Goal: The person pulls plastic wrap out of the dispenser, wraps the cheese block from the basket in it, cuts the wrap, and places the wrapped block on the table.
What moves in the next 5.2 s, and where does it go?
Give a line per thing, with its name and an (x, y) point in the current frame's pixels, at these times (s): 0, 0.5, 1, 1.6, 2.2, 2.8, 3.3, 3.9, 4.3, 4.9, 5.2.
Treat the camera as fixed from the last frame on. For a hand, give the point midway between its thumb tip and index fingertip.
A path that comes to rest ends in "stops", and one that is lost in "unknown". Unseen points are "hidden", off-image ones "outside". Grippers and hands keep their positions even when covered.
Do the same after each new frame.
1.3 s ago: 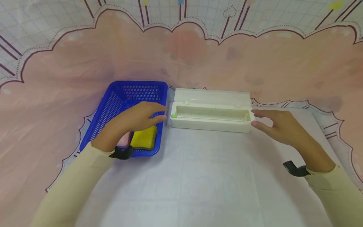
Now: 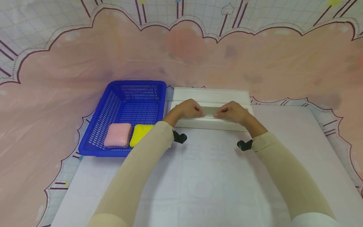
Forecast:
clear plastic wrap sheet: (209, 115) (211, 111) (208, 111) (207, 111) (210, 111) (215, 106) (216, 108) (220, 110) (223, 108) (220, 143) (221, 152)
left hand: (200, 116) (201, 110) (195, 116) (193, 113) (182, 111) (181, 102) (179, 104) (177, 108) (174, 106) (171, 150) (176, 163)
right hand: (211, 116) (212, 114) (213, 112) (213, 113) (230, 112) (242, 104) (248, 104) (261, 107) (270, 108) (269, 142) (273, 151)

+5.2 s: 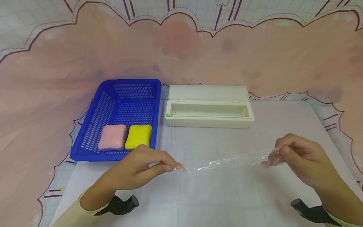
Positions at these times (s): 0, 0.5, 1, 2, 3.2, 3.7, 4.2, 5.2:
clear plastic wrap sheet: (218, 155) (210, 158) (210, 156) (210, 160) (207, 159) stops
left hand: (171, 169) (174, 187) (176, 192) (172, 178) (167, 178) (140, 144) (131, 110) (141, 128)
right hand: (272, 154) (245, 174) (238, 177) (245, 177) (233, 178) stops

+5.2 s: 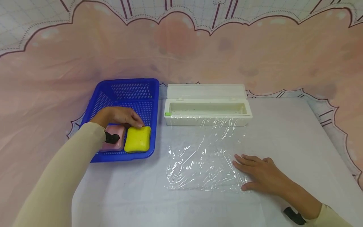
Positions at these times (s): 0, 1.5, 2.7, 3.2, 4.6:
yellow cheese block: (138, 139) (140, 123) (209, 157) stops
left hand: (140, 128) (124, 115) (193, 151) (193, 152) (175, 194)
right hand: (232, 175) (233, 175) (233, 174) (233, 175) (236, 189)

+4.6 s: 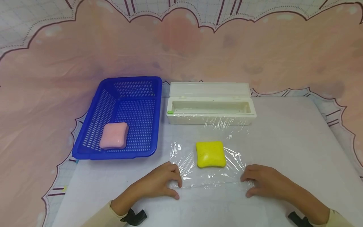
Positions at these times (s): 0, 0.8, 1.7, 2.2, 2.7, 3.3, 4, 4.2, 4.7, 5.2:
yellow cheese block: (210, 154) (210, 154) (210, 154) (210, 154) (210, 154) (210, 148) (209, 130) stops
clear plastic wrap sheet: (210, 154) (211, 149) (210, 146) (210, 146) (211, 146) (210, 142) (210, 129) (211, 128) (207, 130) (207, 130)
left hand: (176, 193) (174, 168) (174, 153) (197, 166) (200, 163) (199, 150) (197, 126) (196, 124) (183, 122) (168, 115)
right hand: (238, 189) (241, 172) (238, 157) (216, 165) (213, 164) (213, 151) (213, 125) (213, 124) (208, 120) (172, 111)

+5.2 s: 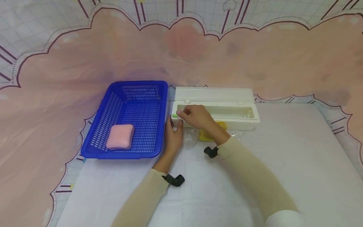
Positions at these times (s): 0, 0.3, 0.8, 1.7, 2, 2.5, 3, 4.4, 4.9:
yellow cheese block: (212, 131) (212, 131) (212, 131) (212, 131) (212, 131) (212, 131) (212, 131) (213, 136) (213, 153)
clear plastic wrap sheet: (211, 132) (211, 132) (211, 132) (211, 132) (211, 132) (211, 132) (211, 132) (213, 136) (213, 153)
green cutter slider: (175, 115) (175, 115) (179, 115) (209, 117) (218, 117) (234, 117) (254, 118) stops
left hand: (172, 118) (173, 118) (173, 118) (174, 118) (173, 118) (174, 118) (174, 118) (201, 129) (201, 142)
right hand: (177, 114) (174, 116) (179, 114) (209, 115) (218, 115) (235, 114) (257, 115) (219, 130) (217, 144)

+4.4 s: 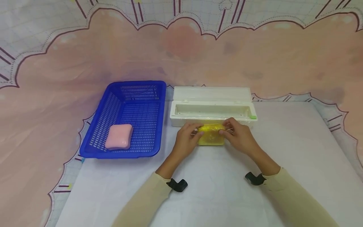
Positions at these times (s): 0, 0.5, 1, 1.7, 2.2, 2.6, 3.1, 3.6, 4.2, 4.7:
yellow cheese block: (211, 135) (211, 152) (212, 157) (211, 158) (211, 159) (209, 160) (207, 155) stops
clear plastic wrap sheet: (211, 134) (211, 151) (212, 157) (211, 159) (209, 160) (209, 162) (207, 156) (207, 156) (208, 153) (207, 150)
left hand: (200, 128) (200, 141) (200, 144) (204, 145) (198, 153) (196, 153) (194, 149) (193, 156) (200, 170) (201, 162)
right hand: (217, 129) (216, 142) (215, 146) (207, 147) (215, 139) (218, 150) (213, 145) (212, 162) (209, 167) (205, 160)

